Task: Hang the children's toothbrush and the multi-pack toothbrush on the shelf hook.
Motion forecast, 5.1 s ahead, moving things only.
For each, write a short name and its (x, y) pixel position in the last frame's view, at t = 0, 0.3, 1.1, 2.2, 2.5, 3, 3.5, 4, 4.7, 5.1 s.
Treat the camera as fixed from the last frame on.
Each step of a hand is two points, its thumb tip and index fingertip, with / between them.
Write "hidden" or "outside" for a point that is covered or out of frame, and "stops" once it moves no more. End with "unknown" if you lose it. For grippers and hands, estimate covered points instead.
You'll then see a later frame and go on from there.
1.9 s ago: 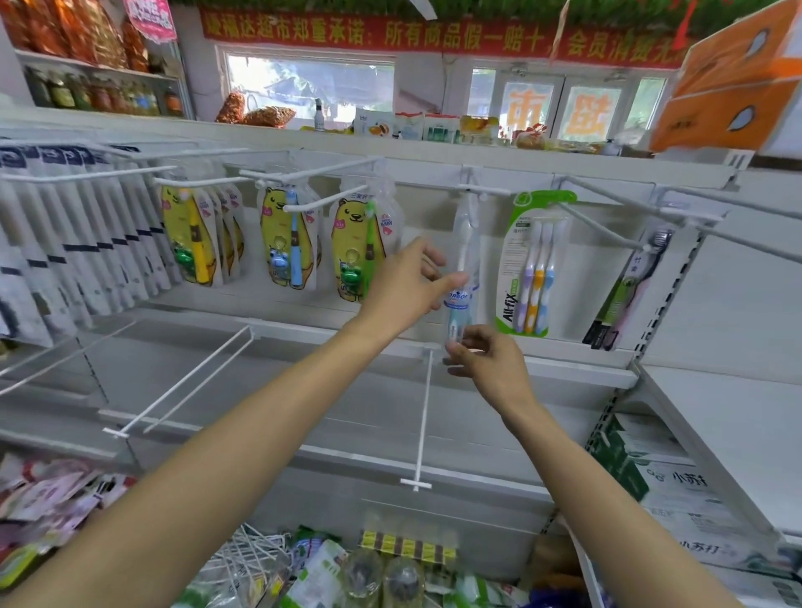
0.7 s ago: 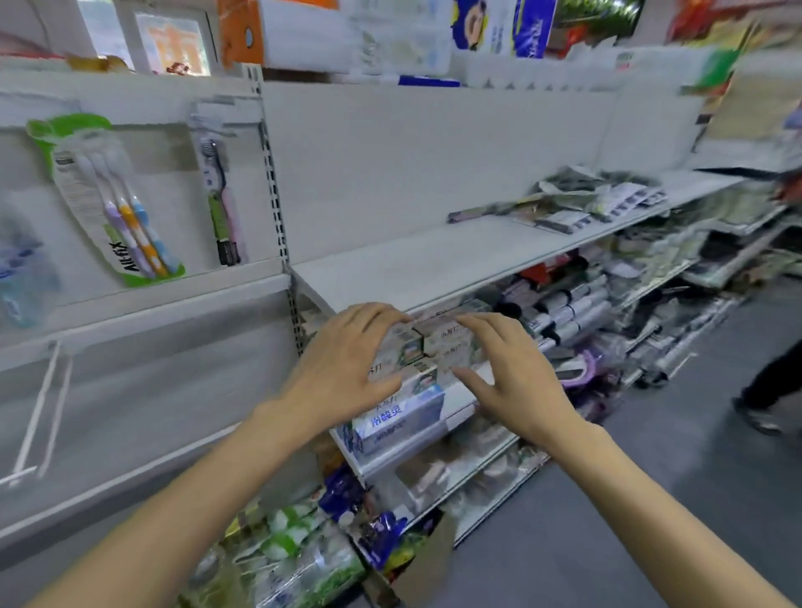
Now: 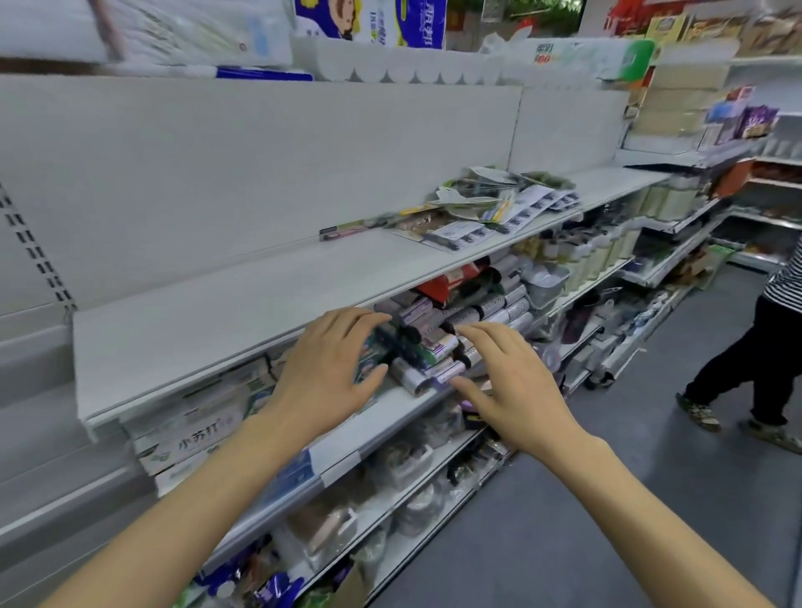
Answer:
green and white three-pack of toothbrushes: (414, 213) (414, 213) (414, 213) (425, 210) (410, 220) (378, 209) (306, 251) (28, 558) hidden hidden
green children's toothbrush in yellow bear pack: hidden hidden (469, 191) (460, 180) (464, 162) (420, 177) (353, 218) (176, 373) outside hidden
left hand: (382, 365)/(384, 317) (410, 297)/(411, 261) (428, 202)/(418, 195) (421, 228)/(408, 205) (402, 218)/(390, 209) (362, 220)/(370, 222) (294, 282)/(303, 271) outside unknown
right hand: (453, 377)/(458, 327) (468, 323)/(473, 284) (484, 220)/(482, 198) (475, 190)/(473, 188) (470, 174)/(469, 169) (431, 185)/(424, 178) (373, 231)/(362, 220) (213, 378)/(201, 367) outside unknown

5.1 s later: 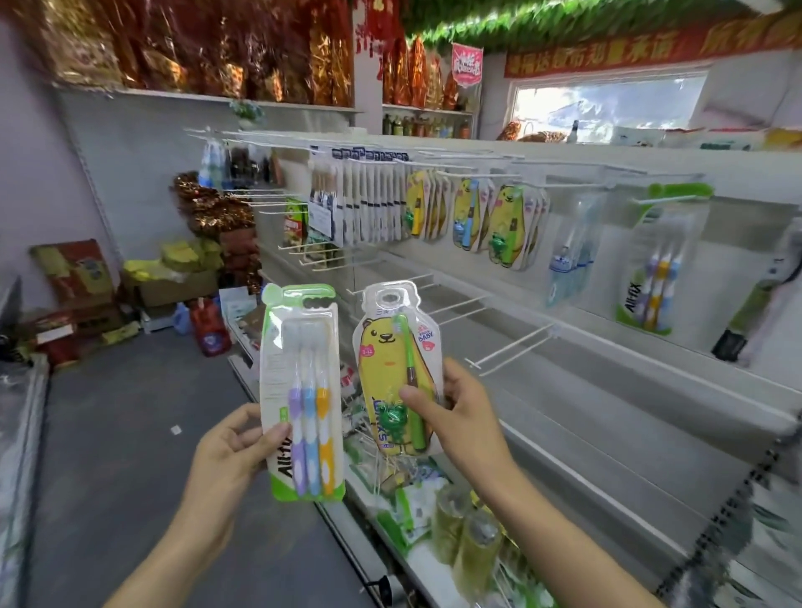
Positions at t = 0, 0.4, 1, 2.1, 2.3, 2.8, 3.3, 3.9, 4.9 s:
green and white three-pack of toothbrushes: (302, 394) (307, 336) (316, 303) (361, 266) (361, 265) (378, 271) (378, 274) (367, 273) (378, 293)
green children's toothbrush in yellow bear pack: (399, 369) (392, 329) (386, 300) (439, 226) (436, 226) (434, 223) (434, 221) (426, 223) (438, 226)
left hand: (288, 428)/(291, 417) (298, 366)/(300, 349) (301, 323)/(311, 309) (348, 282)/(359, 278) (344, 279)/(361, 278) (364, 292)/(366, 280) (364, 291)/(366, 284) (353, 285)/(362, 286) (363, 310)/(367, 297)
right hand: (404, 389)/(408, 363) (393, 346)/(400, 330) (377, 308)/(388, 298) (430, 235)/(441, 223) (427, 234)/(439, 222) (425, 232)/(437, 221) (427, 228)/(437, 216) (421, 226)/(432, 218) (436, 229)/(441, 221)

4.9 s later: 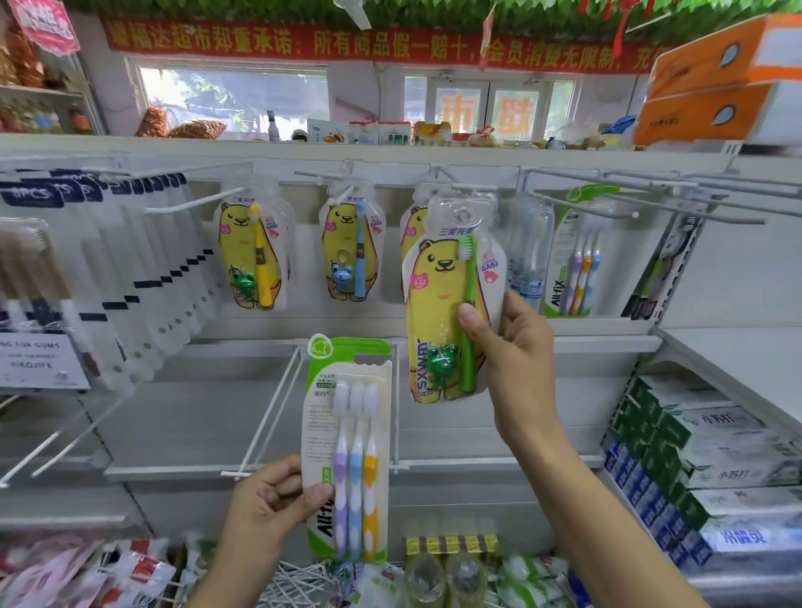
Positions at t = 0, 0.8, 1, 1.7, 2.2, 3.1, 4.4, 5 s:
green and white three-pack of toothbrushes: (347, 449) (339, 442) (327, 433) (305, 425) (319, 444) (682, 357) (645, 282) (593, 257)
green children's toothbrush in yellow bear pack: (452, 301) (440, 258) (438, 254) (430, 252) stops
left hand: (327, 497)/(335, 472) (344, 499)/(330, 456) (324, 488)/(317, 444) (307, 459)/(304, 443) (312, 496)/(322, 446) (631, 445)/(630, 421) (608, 348)/(604, 330) (565, 310)/(569, 308)
right hand: (462, 308)/(464, 293) (445, 256)/(447, 255) (441, 253)/(443, 252) (427, 332)/(452, 319) (352, 410)/(354, 381) (700, 329)/(687, 304) (659, 258)/(654, 245) (602, 242)/(596, 249)

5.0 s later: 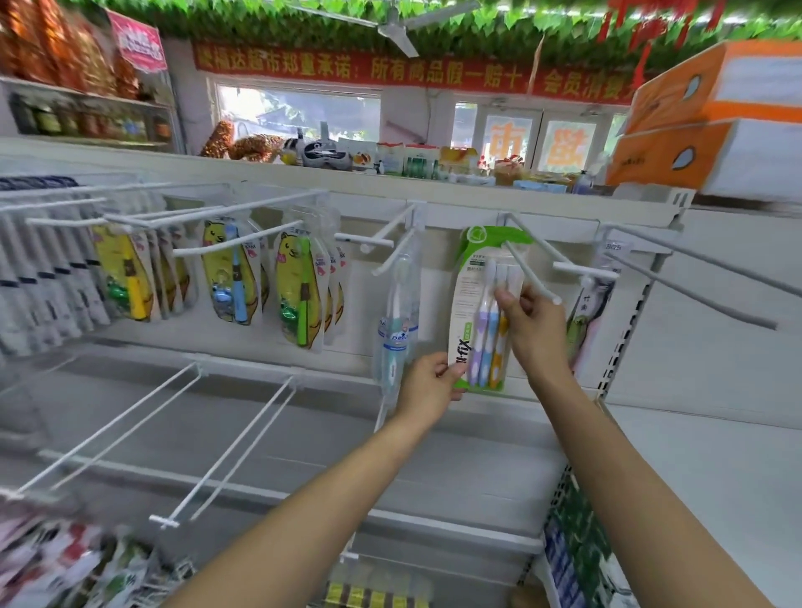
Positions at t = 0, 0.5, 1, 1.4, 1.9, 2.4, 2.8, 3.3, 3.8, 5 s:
left hand: (460, 367)/(466, 364) (444, 445)/(446, 401) (383, 579)/(412, 502) outside outside outside outside outside outside outside
right hand: (501, 293)/(497, 300) (496, 384)/(519, 364) (496, 577)/(502, 521) outside outside unknown

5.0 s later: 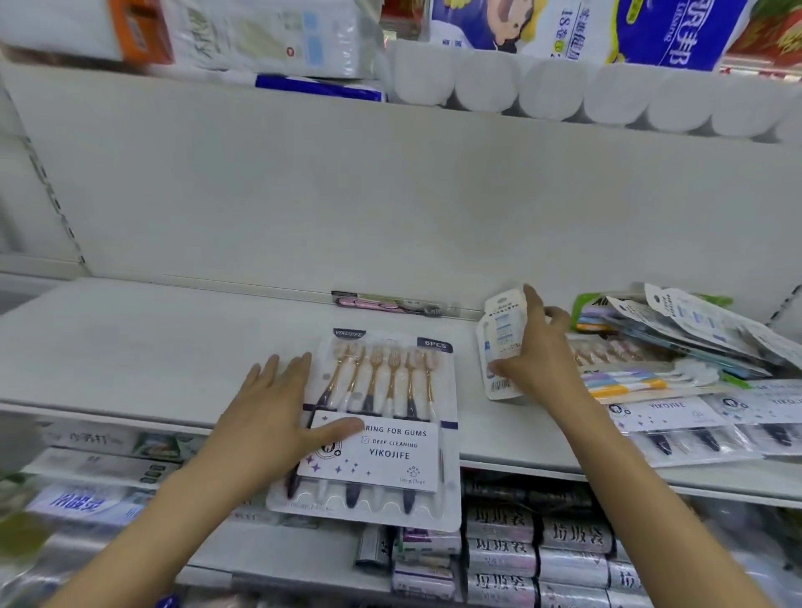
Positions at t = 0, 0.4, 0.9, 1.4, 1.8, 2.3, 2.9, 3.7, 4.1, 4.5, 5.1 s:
blue children's toothbrush in yellow bear pack: (504, 343) (498, 326) (381, 331) outside outside outside outside outside outside outside outside
white YIKOJIFE six-pack of toothbrushes: (375, 426) (378, 409) (235, 409) outside outside outside outside outside outside outside outside
left hand: (363, 417)/(312, 342) (359, 422)/(296, 316) (197, 449)/(171, 381) outside outside outside outside outside outside outside outside
right hand: (491, 369)/(528, 289) (503, 341)/(508, 330) (339, 355)/(375, 327) outside outside outside outside outside outside outside outside

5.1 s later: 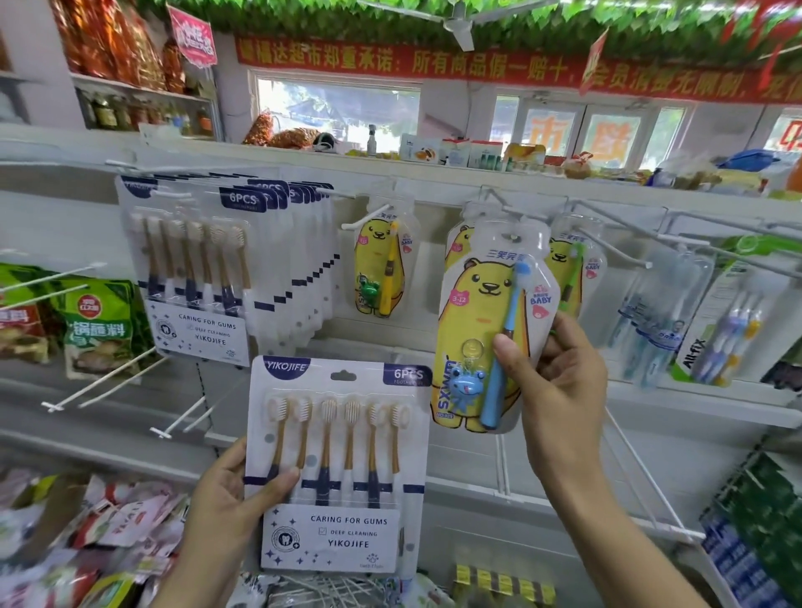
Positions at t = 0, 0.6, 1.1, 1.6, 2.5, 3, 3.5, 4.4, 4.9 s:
blue children's toothbrush in yellow bear pack: (493, 326) (483, 309) (476, 274) stops
white YIKOJIFE six-pack of toothbrushes: (338, 464) (353, 468) (351, 457) (344, 462) (204, 445) (148, 554) (153, 525) (194, 473) (248, 416)
left hand: (298, 487)/(293, 437) (331, 489)/(307, 441) (329, 478)/(299, 432) (315, 495)/(295, 436) (168, 474)/(188, 414) (109, 578)/(119, 527) (116, 537)/(130, 506) (167, 478)/(177, 454) (223, 415)/(224, 407)
right hand: (498, 337)/(511, 311) (487, 316)/(497, 293) (475, 276)/(485, 264) (469, 317)/(485, 296) (192, 452)/(258, 399) (186, 562)/(182, 519) (190, 519)/(192, 498) (224, 467)/(227, 447) (287, 412)/(282, 412)

